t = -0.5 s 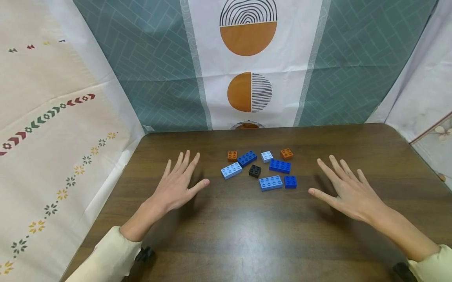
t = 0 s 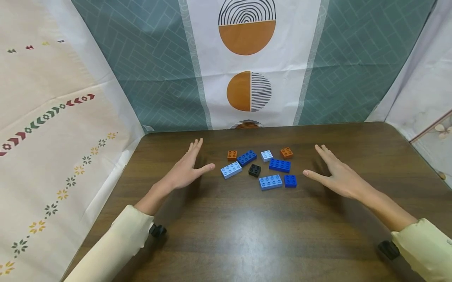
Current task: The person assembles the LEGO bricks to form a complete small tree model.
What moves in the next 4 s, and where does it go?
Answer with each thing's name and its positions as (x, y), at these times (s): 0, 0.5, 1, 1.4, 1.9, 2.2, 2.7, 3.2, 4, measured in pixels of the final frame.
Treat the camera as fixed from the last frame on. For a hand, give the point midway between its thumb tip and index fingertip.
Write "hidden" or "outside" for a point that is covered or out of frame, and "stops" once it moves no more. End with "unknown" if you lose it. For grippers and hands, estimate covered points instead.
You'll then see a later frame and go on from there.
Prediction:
orange square LEGO brick: (232, 155) (232, 155) (232, 155) (232, 155) (230, 153) (225, 146) (236, 153) (248, 167) (257, 191)
orange square LEGO brick: (286, 153) (286, 153) (286, 153) (287, 153) (287, 152) (288, 150) (278, 160) (267, 180) (259, 201)
left hand: (206, 151) (219, 146) (226, 149) (229, 151) (227, 151) (222, 146) (232, 151) (244, 165) (255, 189)
right hand: (309, 159) (295, 155) (288, 150) (286, 150) (287, 150) (288, 148) (280, 160) (267, 179) (259, 195)

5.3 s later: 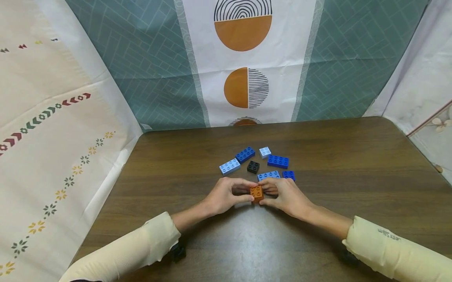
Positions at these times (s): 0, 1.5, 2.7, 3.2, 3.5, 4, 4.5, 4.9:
black square LEGO brick: (253, 167) (253, 167) (253, 167) (254, 167) (253, 167) (251, 168) (254, 181) (254, 186)
left hand: (254, 192) (254, 192) (253, 163) (253, 164) (252, 165) (251, 166) (253, 181) (254, 186)

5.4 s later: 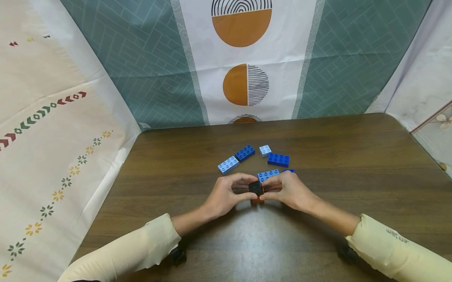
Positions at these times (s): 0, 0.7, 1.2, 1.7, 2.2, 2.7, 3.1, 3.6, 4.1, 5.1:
right hand: (258, 193) (256, 195) (256, 195) (256, 187) (257, 187) (257, 188) (257, 188) (257, 189) (262, 172) (277, 154)

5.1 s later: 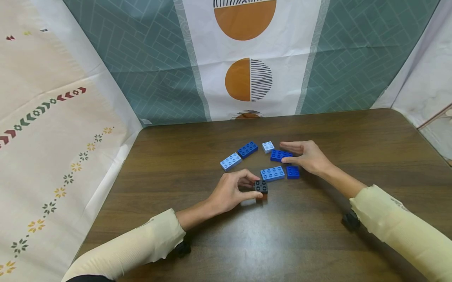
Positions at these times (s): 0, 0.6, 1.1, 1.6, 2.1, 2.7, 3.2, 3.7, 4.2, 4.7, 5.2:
royal blue long LEGO brick: (281, 156) (281, 156) (283, 157) (280, 165) (275, 179) (274, 183) stops
left hand: (258, 189) (258, 189) (258, 189) (258, 189) (258, 189) (258, 189) (258, 188) (258, 189) (259, 188) (249, 171) (230, 152)
right hand: (280, 151) (280, 154) (281, 155) (278, 164) (273, 179) (272, 185) (270, 185) (261, 184) stops

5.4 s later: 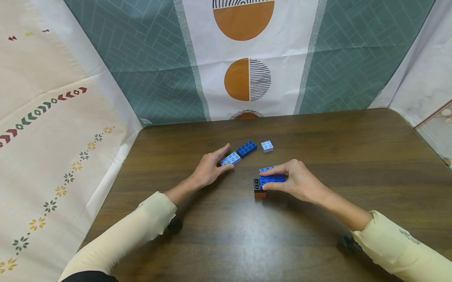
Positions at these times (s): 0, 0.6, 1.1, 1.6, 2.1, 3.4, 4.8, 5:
pale blue long LEGO brick: (230, 159) (229, 161) (230, 164) (240, 177) (246, 182) (246, 181) (249, 182) (250, 182)
left hand: (229, 155) (230, 158) (233, 163) (244, 176) (251, 181) (256, 183) stops
right hand: (260, 182) (260, 182) (260, 182) (260, 182) (260, 182) (259, 182) (274, 156) (278, 149)

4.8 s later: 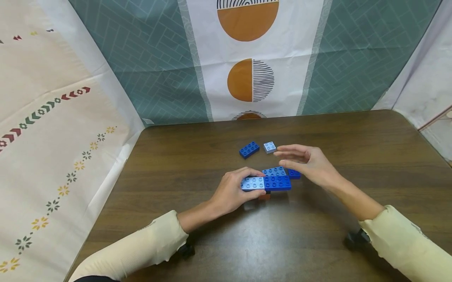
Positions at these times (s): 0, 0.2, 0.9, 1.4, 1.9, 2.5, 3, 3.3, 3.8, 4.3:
sky blue long LEGO brick: (274, 172) (274, 172) (274, 172) (274, 172) (273, 172) (274, 163) (266, 171) (259, 180) (257, 182) (257, 183)
right hand: (277, 157) (281, 150) (282, 163) (279, 168) (278, 170) (281, 162) (272, 169) (265, 177) (263, 180) (263, 182)

